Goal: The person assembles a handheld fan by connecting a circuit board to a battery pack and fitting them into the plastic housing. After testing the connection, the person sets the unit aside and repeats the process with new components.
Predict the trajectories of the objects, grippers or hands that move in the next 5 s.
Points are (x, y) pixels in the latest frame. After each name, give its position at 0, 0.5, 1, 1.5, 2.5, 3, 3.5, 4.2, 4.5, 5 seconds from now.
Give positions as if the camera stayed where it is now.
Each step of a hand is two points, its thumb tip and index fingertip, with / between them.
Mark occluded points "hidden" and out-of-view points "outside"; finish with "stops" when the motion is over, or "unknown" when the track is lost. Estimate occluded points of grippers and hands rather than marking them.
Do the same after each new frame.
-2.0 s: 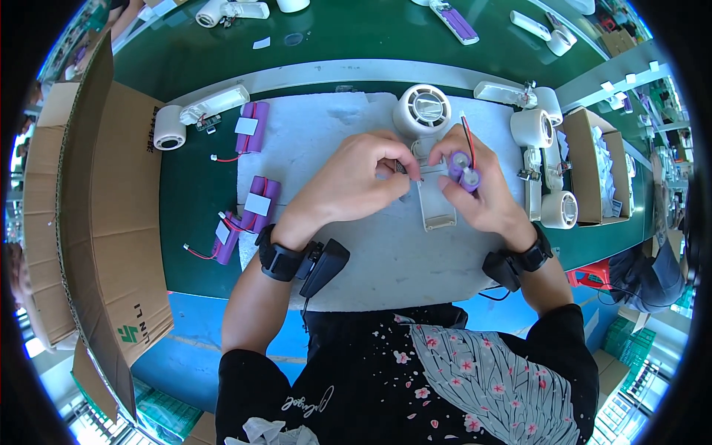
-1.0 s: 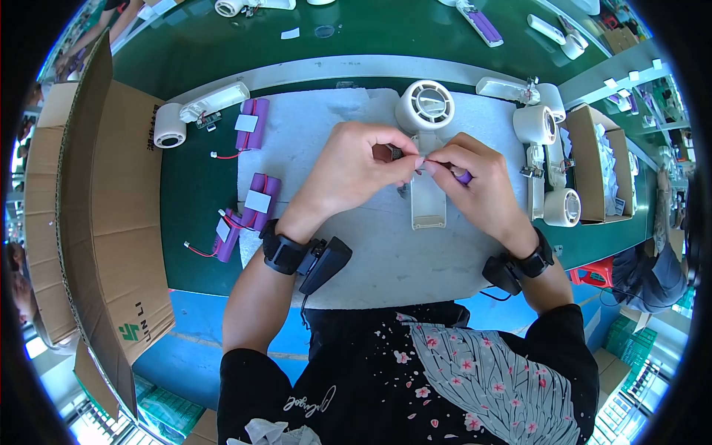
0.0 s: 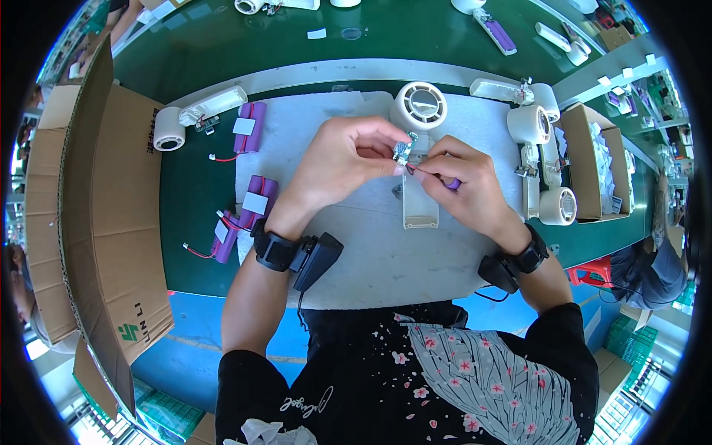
purple battery pack: (451, 181) (450, 174) (452, 167) (451, 165) (459, 173) (464, 166) (468, 191) stops
small green circuit board: (404, 150) (418, 148) (425, 149) (425, 150) (422, 159) (424, 162) (422, 159) stops
left hand: (401, 169)/(408, 142) (401, 164)/(423, 135) (402, 161)/(415, 141) (404, 161)/(414, 144) (405, 166)/(416, 148) (404, 160)/(424, 153) (415, 173)/(432, 151) (410, 171)/(426, 149) (409, 171)/(422, 149) (406, 171)/(421, 151)
right hand: (422, 177)/(421, 171) (423, 162)/(428, 134) (423, 161)/(425, 132) (424, 161)/(421, 134) (433, 167)/(433, 148) (436, 171)/(443, 148) (477, 205)/(478, 185) (474, 200)/(474, 194) (471, 200)/(471, 192) (582, 169)/(589, 164)

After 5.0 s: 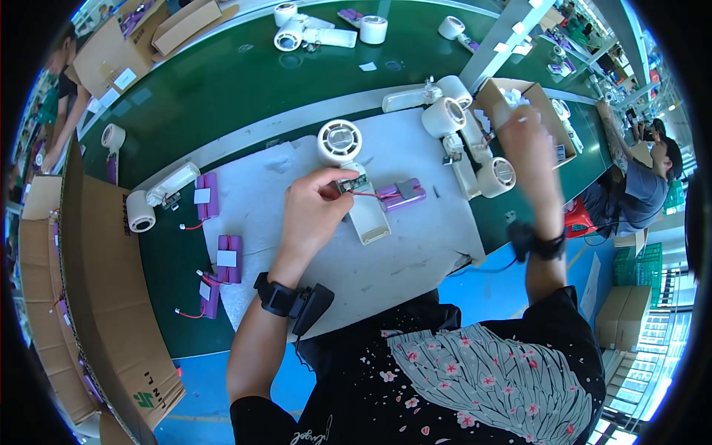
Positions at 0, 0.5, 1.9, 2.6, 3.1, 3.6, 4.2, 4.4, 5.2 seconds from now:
white handheld fan housing: (353, 178) (353, 175) (364, 174) (362, 177) (367, 175) (320, 38) stops
white handheld fan housing: (313, 38) (313, 38) (313, 38) (313, 38) (313, 38) (364, 25) (376, 45) (349, 123) (336, 177)
purple battery pack: (402, 195) (402, 197) (378, 211) (375, 212) (381, 212) (340, 46) stops
left hand: (345, 198)/(353, 177) (343, 194)/(352, 171) (351, 190)/(356, 171) (360, 212)/(358, 179) (355, 209)/(355, 174) (320, 172)/(311, 152) (324, 162)/(321, 152) (300, 164)/(295, 150) (211, 273)/(211, 275)
right hand: (506, 134)/(510, 127) (400, 212)/(379, 183) (387, 237)/(374, 208) (367, 221)/(362, 189) (378, 231)/(362, 200) (354, 39)/(351, 19) (384, 45)/(376, 40) (362, 121)/(351, 112) (359, 185)/(359, 175)

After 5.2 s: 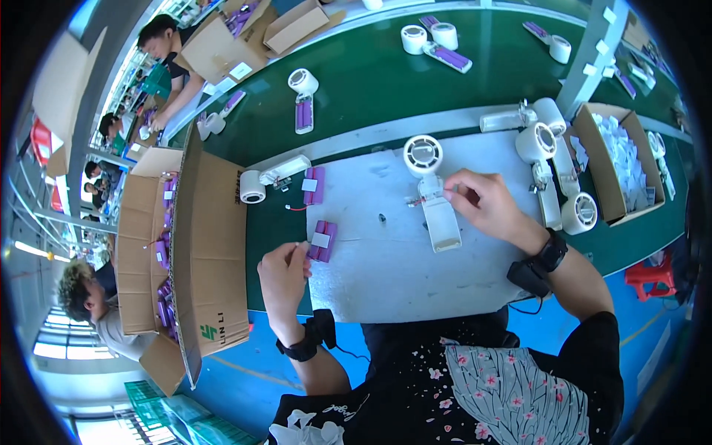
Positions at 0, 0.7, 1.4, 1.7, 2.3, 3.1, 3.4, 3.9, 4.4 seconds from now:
purple battery pack: (323, 240) (485, 179) (464, 223) (476, 215) (478, 211) (472, 202) (472, 203) (475, 209) (468, 209)
left hand: (304, 249)/(304, 250) (422, 213)/(418, 195) (425, 221)/(431, 209) (414, 221)/(427, 210) (428, 211)/(430, 204) (419, 217)/(423, 200) (419, 212)/(422, 190) stops
right hand: (449, 200)/(450, 191) (456, 197)/(464, 183) (449, 223)/(445, 210) (443, 221)/(443, 202) (446, 213)/(443, 207) (441, 203)/(439, 198) (438, 207)/(439, 205) (442, 200)/(444, 207) (438, 207)/(442, 209)

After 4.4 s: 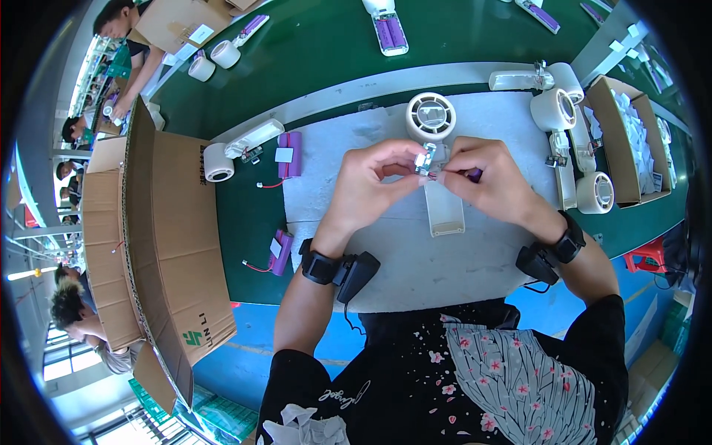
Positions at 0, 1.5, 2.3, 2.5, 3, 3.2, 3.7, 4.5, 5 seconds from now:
purple battery pack: (473, 175) (478, 167) (480, 175) (482, 175) (484, 178) (486, 173) (484, 187) (487, 187) (483, 192)
small green circuit board: (427, 159) (446, 158) (444, 166) (444, 164) (446, 165) (446, 161) (451, 169) (445, 165) (442, 168)
left hand: (421, 178)/(425, 153) (427, 173)/(435, 156) (430, 182)/(440, 155) (429, 177)/(440, 153) (430, 175)/(442, 152) (429, 169)/(444, 148) (433, 174)/(455, 160) (442, 182)/(454, 160) (434, 183)/(447, 159)
right hand: (444, 175)/(448, 177) (444, 173)/(444, 145) (455, 173)/(450, 157) (456, 171)/(454, 155) (456, 170)/(456, 153) (456, 167)/(458, 151) (469, 193)/(477, 169) (501, 201)/(508, 198) (498, 202)/(503, 197)

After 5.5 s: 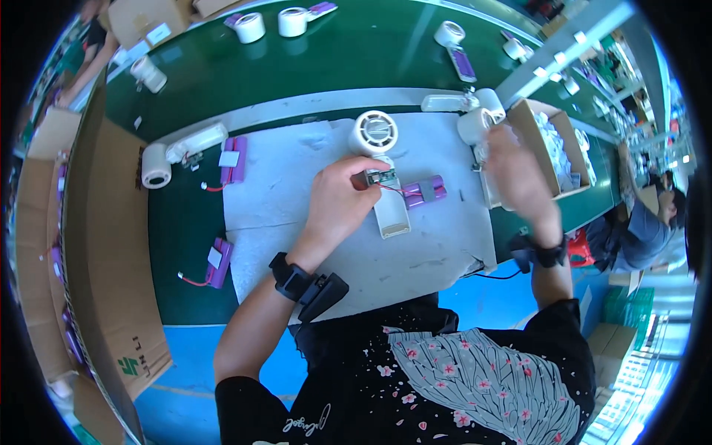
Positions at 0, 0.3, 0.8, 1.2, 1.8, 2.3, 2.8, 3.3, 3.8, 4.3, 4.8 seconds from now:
white handheld fan housing: (383, 170) (380, 170) (388, 169) (388, 169) (389, 172) (389, 171) (389, 174) (387, 171) (385, 38) stops
white handheld fan housing: (464, 102) (464, 102) (464, 102) (464, 102) (464, 102) (464, 102) (464, 102) (464, 102) (464, 102) (473, 103) (373, 143)
purple battery pack: (424, 191) (424, 191) (433, 214) (433, 208) (401, 215) (398, 208) (397, 212) (395, 208) (400, 53) stops
purple battery pack: (233, 160) (233, 160) (233, 160) (233, 160) (233, 160) (233, 160) (233, 160) (233, 160) (233, 160) (233, 156) (290, 169)
left hand: (373, 189)/(384, 168) (376, 187)/(387, 168) (381, 187)/(391, 166) (388, 187)/(393, 163) (388, 186)/(393, 169) (387, 186)/(394, 164) (391, 208)/(393, 173) (388, 204)/(394, 170) (257, 151)/(229, 119) (213, 162)/(214, 154) (265, 124)/(261, 104)
right hand: (495, 162)/(496, 149) (478, 180)/(476, 146) (436, 219)/(413, 192) (448, 246)/(413, 183) (415, 238)/(397, 192) (412, 234)/(414, 207) (395, 211)/(399, 183) (405, 226)/(393, 194) (408, 137)/(404, 105) (427, 108)/(430, 98) (394, 203)/(379, 192)

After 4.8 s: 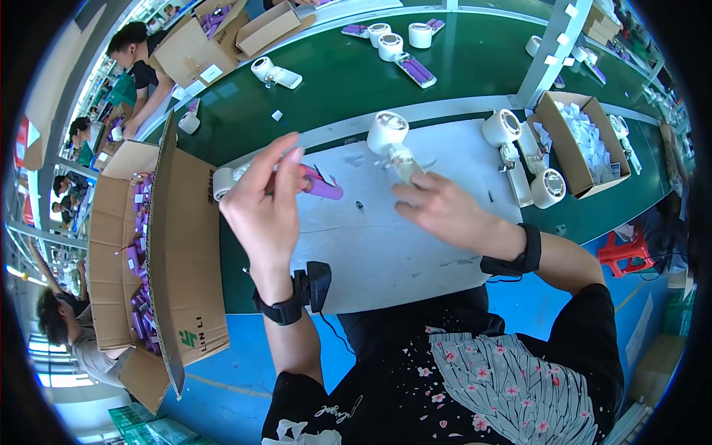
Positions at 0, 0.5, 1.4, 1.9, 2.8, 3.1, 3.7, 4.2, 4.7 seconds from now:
white handheld fan housing: (402, 157) (406, 182) stops
purple battery pack: (318, 185) (426, 160) (427, 205) (432, 201) (433, 211) (446, 194) (450, 192) (445, 197) (443, 195)
small green circuit board: hidden hidden (387, 202) (399, 200) (400, 203) (394, 194) (389, 192) (393, 193) (396, 185)
left hand: (296, 154)/(293, 140) (414, 148)/(409, 123) (404, 214)/(398, 198) (402, 212)/(401, 197) (392, 207)/(400, 198) (399, 209)/(405, 198) (407, 196)/(406, 195) (399, 206)/(405, 189) (397, 201)/(397, 181)
right hand: (426, 209)/(410, 200) (410, 177)/(406, 155) (411, 207)/(412, 192) (414, 202)/(409, 189) (417, 214)/(414, 203) (418, 206)/(418, 191) (424, 199)/(420, 195) (420, 201)/(412, 196) (418, 198)/(414, 193)

